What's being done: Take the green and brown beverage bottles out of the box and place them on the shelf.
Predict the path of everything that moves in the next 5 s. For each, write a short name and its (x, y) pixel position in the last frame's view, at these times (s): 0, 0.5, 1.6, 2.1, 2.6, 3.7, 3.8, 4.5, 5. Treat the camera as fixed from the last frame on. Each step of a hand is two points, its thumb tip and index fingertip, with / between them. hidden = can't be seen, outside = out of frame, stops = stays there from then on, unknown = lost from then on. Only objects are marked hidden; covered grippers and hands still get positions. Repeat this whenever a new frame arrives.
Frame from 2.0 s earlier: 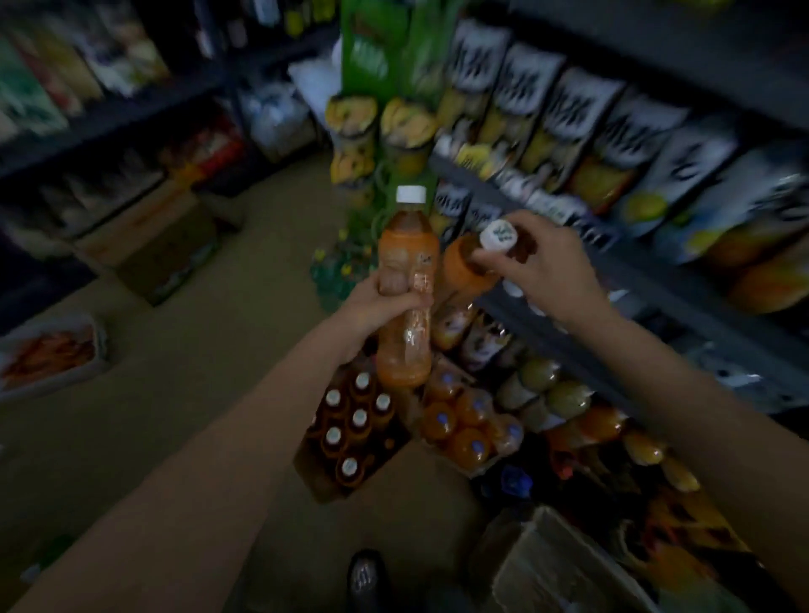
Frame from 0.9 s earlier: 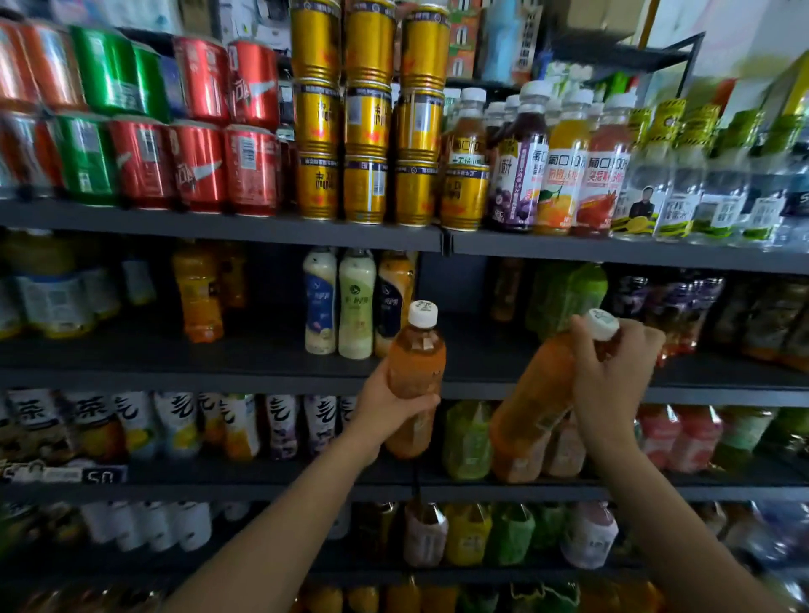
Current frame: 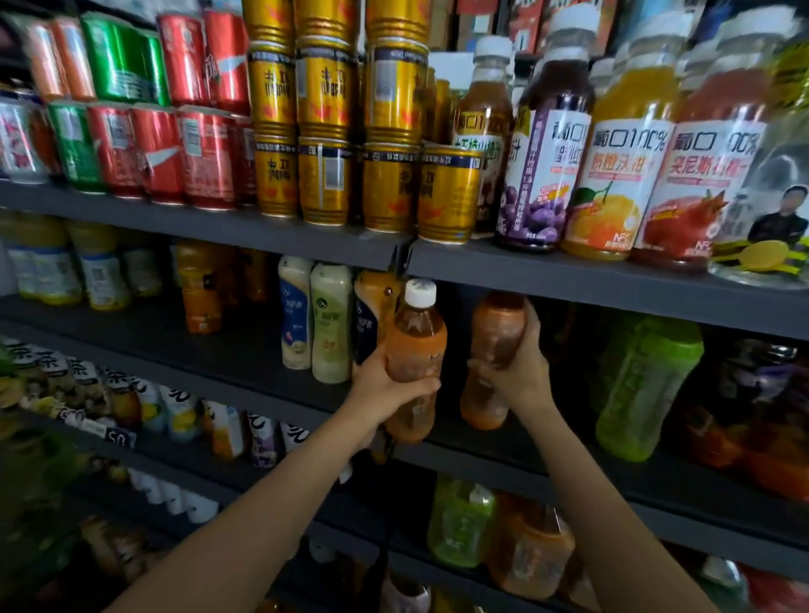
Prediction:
brown tea bottle with white cap: (493, 358) (518, 323) hidden hidden hidden hidden hidden hidden hidden
left hand: (440, 380)/(419, 342) (447, 389)/(429, 351) (227, 480)/(232, 462) outside outside outside outside outside outside
right hand: (471, 364)/(521, 307) (490, 349)/(527, 344) (349, 398)/(352, 373) outside outside outside outside outside outside

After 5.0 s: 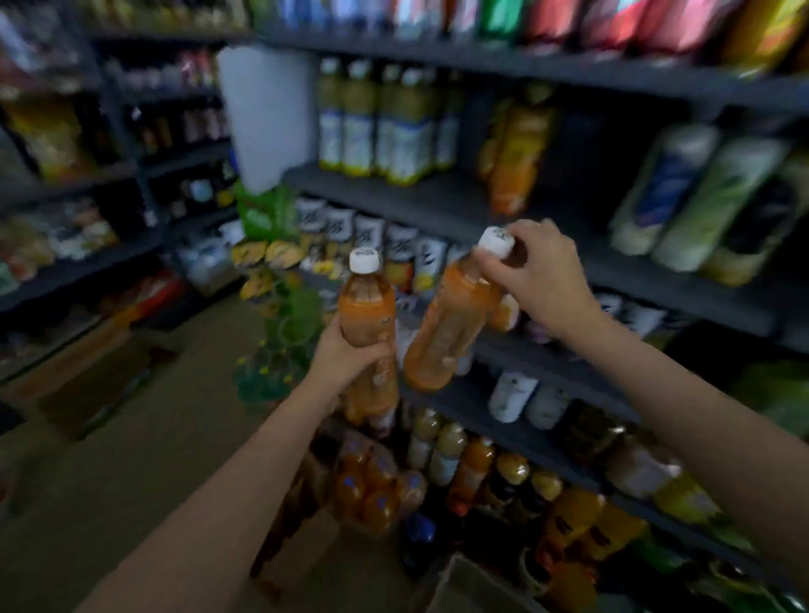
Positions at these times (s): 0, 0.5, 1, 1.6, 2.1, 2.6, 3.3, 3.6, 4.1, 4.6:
brown tea bottle with white cap: (368, 341) (731, 284) outside outside outside outside hidden hidden hidden hidden
brown tea bottle with white cap: (453, 316) outside outside outside outside outside hidden hidden hidden hidden
brown tea bottle with white cap: (217, 508) (217, 508) (217, 508) (217, 508) (217, 508) (217, 508) (217, 508) (217, 508) (217, 508) (237, 533)
left hand: (397, 347)/(373, 316) (804, 304)/(746, 254) outside outside outside outside (349, 514)/(339, 506) outside (157, 555)/(153, 547) (184, 579)/(187, 564)
right hand: (471, 249)/(490, 250) outside outside outside outside outside (414, 424)/(412, 402) (322, 498)/(320, 487) (270, 511)/(274, 510) (251, 560)/(265, 540)

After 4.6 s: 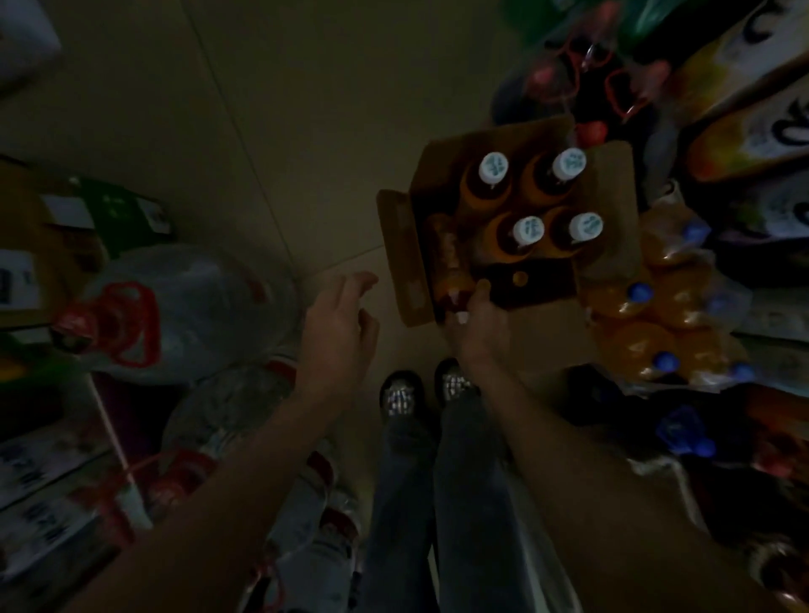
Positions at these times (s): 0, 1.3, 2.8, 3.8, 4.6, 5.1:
brown tea bottle with white cap: (450, 268) (434, 325) hidden hidden hidden hidden
brown tea bottle with white cap: (508, 238) (580, 323) hidden hidden hidden hidden
left hand: (359, 315)/(368, 284) (477, 379)/(427, 294) unknown
right hand: (450, 311)/(477, 290) (634, 336)/(651, 303) unknown

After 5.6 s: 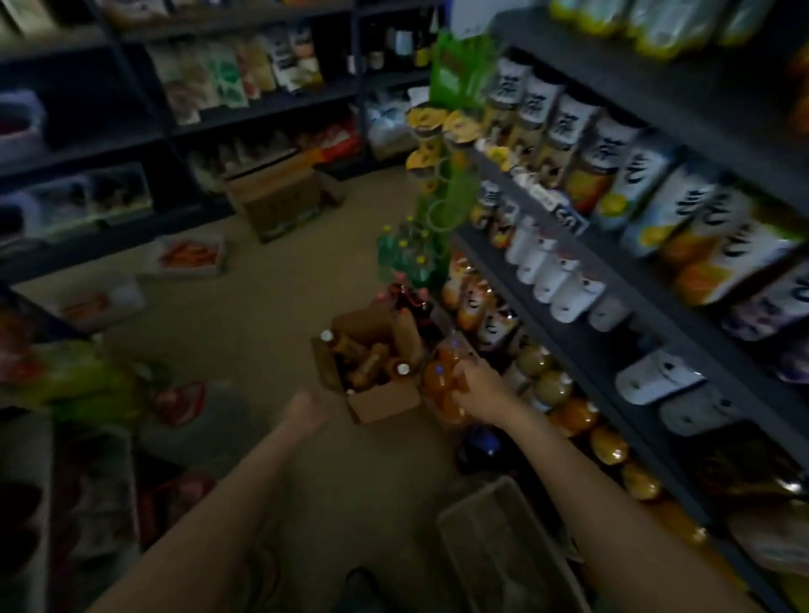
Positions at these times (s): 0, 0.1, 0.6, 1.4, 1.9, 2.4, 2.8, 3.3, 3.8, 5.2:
brown tea bottle with white cap: (397, 369) (397, 369) (397, 369) (364, 339) (290, 373) (318, 355) (361, 280) (764, 194) hidden outside
brown tea bottle with white cap: (344, 346) (344, 346) (344, 346) (344, 346) (336, 343) (353, 343) (418, 258) outside hidden outside
left hand: (327, 406)/(329, 416) (302, 400)/(296, 403) (326, 345)/(322, 344) (357, 353)/(345, 335) (301, 361)/(280, 356) (334, 353)/(321, 345) (380, 285)/(371, 264) outside/(785, 143) unknown
right hand: (451, 393)/(454, 383) (432, 382)/(433, 380) (404, 358)/(406, 355) (351, 334)/(361, 329) (329, 338)/(322, 327) (354, 330)/(360, 323) (417, 232)/(430, 222) outside unknown

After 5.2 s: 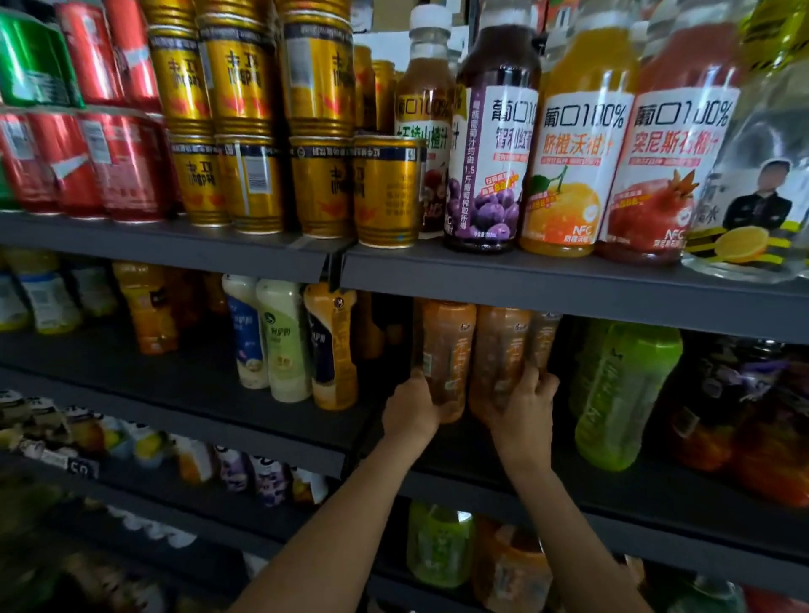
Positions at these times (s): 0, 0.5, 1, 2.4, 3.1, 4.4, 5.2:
brown tea bottle with white cap: outside outside outside outside outside (533, 391) (501, 398)
left hand: (462, 399)/(432, 375) (242, 492)/(255, 475) outside outside outside (451, 437)/(455, 377) (215, 548)/(235, 509)
right hand: (481, 397)/(524, 364) (359, 429)/(362, 409) outside outside outside (511, 402)/(567, 388) (289, 501)/(284, 470)

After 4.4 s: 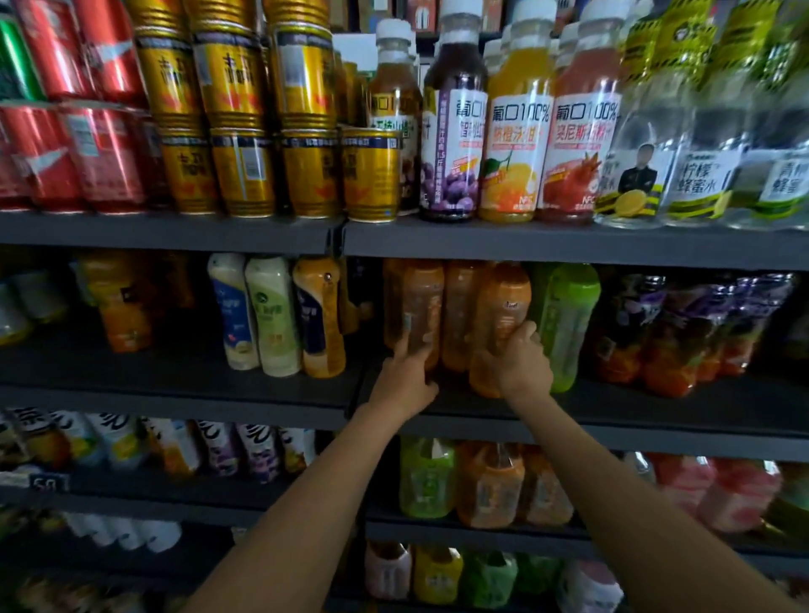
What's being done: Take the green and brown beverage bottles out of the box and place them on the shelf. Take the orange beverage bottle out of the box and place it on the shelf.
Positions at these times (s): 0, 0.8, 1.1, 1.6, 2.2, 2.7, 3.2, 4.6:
brown tea bottle with white cap: (499, 329) (478, 333) hidden hidden hidden hidden hidden hidden
left hand: (435, 380)/(433, 333) (241, 502)/(252, 468) outside outside outside outside outside outside
right hand: (481, 346)/(522, 330) (305, 450)/(297, 424) outside outside outside outside outside outside

